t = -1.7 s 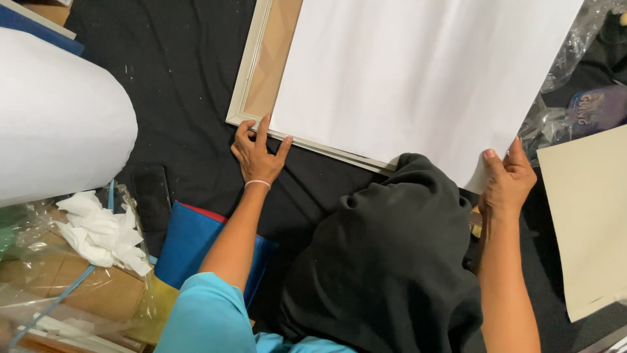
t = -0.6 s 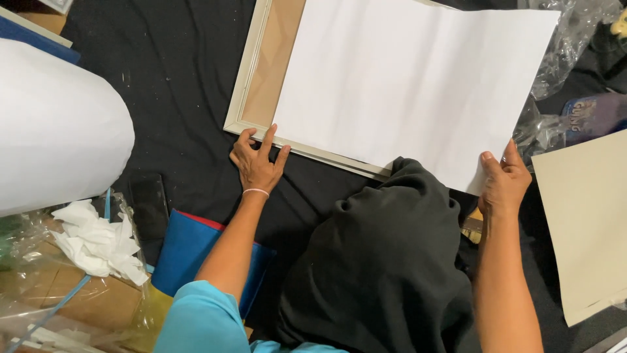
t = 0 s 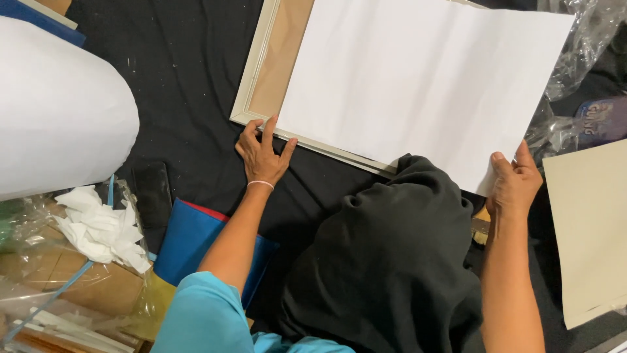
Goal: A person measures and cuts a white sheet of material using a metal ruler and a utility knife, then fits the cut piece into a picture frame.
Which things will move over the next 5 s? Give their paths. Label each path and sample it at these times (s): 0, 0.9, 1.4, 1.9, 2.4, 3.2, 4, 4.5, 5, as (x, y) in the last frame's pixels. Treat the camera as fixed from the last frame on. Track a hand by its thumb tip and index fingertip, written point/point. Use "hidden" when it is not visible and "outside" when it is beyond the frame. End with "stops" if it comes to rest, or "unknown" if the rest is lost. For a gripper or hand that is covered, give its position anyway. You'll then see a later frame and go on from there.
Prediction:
large white sheet: (421, 88) (408, 80) (520, 46) outside outside outside outside outside outside
beige cardboard sheet: (593, 230) (593, 230) (593, 230) (593, 230) (593, 230) outside outside outside outside
left hand: (297, 138)/(276, 117) (300, 126)/(283, 117) (341, 78)/(330, 74) outside outside outside unknown
right hand: (497, 160)/(516, 136) (489, 141)/(514, 119) (602, 174)/outside outside (605, 332)/(585, 320) (625, 316)/(613, 329) (603, 299)/(571, 291) outside outside

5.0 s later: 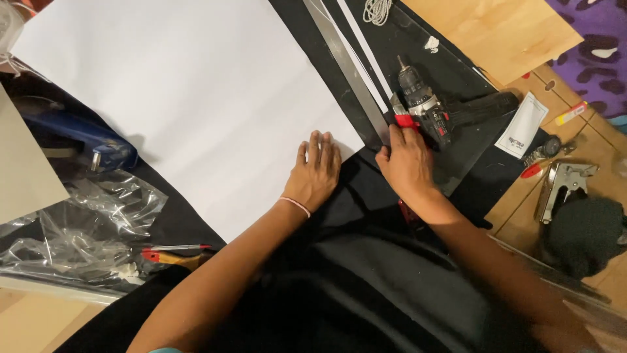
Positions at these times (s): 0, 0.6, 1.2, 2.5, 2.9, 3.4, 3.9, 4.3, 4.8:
large white sheet: (191, 93) (202, 92) (196, 97) (178, 82) (188, 90) (179, 98) (192, 99) (185, 101) (216, 76)
long metal ruler: (351, 71) (355, 66) (359, 56) (386, 155) stops
red utility knife: (403, 116) (389, 136) stops
left hand: (334, 164)/(336, 143) (336, 117)/(319, 74) (307, 91)/(311, 58) (84, 134)/(100, 145) (29, 145)/outside (83, 100)/(95, 114) (121, 102)/(107, 102) (106, 129)/(76, 122) (115, 71)/(97, 78)
right hand: (385, 150)/(393, 125) (388, 150)/(400, 137) (401, 135)/(412, 110) (179, 202)/(146, 126) (168, 181)/(123, 108) (161, 176)/(142, 131) (276, 243)/(224, 207) (300, 173)/(261, 177) (308, 186)/(276, 182)

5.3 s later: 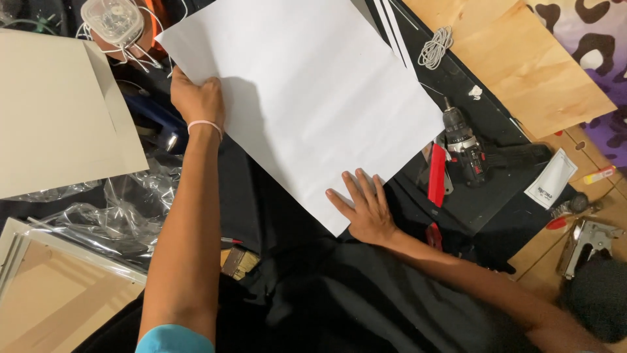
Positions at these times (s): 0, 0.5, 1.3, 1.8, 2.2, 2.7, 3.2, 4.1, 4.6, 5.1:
large white sheet: (309, 88) (311, 92) (308, 80) (309, 71) (310, 70) (306, 87) (274, 108) (285, 104) (291, 110) (291, 110)
long metal ruler: (447, 181) (447, 181) (447, 181) (447, 181) (447, 181) (447, 181) (447, 181) (406, 80) (414, 94) (406, 93)
left hand: (209, 86)/(195, 62) (268, 106)/(186, 102) (217, 81)/(191, 65) (213, 71)/(182, 38) (216, 70)/(208, 59) (227, 105)/(227, 97) (199, 133)/(198, 129) (385, 208)/(388, 163) (380, 208)/(383, 169) (379, 210)/(384, 169)
right hand: (355, 207)/(328, 190) (365, 199)/(335, 185) (359, 196)/(351, 177) (370, 175)/(362, 165) (368, 177)/(358, 165) (344, 203)/(349, 169) (423, 170)/(436, 141) (424, 169)/(436, 145) (434, 194)/(449, 172) (436, 188)/(445, 169)

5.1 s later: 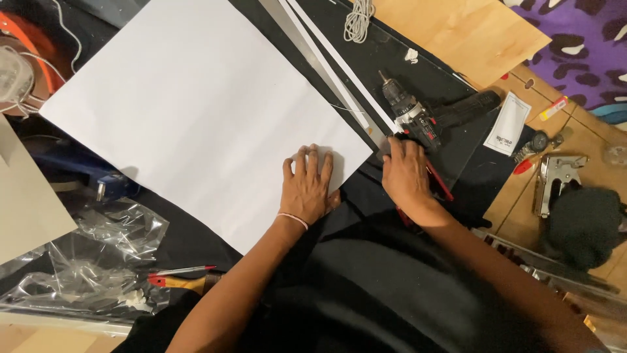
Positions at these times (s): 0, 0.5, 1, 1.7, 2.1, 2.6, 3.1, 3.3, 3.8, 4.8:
long metal ruler: (323, 71) (347, 74) (402, 74) (479, 53) (356, 76) (292, 82) (281, 83) (287, 78) (293, 75) (272, 67)
left hand: (336, 194)/(328, 152) (346, 135)/(333, 96) (360, 107)/(358, 106) (408, 140)/(434, 107) (307, 102)/(285, 60) (246, 72)/(225, 41) (272, 74)/(230, 30) (279, 71)/(238, 30) (282, 69)/(242, 24) (279, 76)/(234, 25)
right hand: (386, 157)/(390, 136) (397, 146)/(417, 138) (438, 141)/(460, 138) (477, 120)/(492, 121) (402, 164)/(413, 146) (367, 178)/(376, 159) (367, 178)/(371, 158) (375, 175)/(372, 157) (376, 175)/(370, 160) (373, 179)/(367, 162)

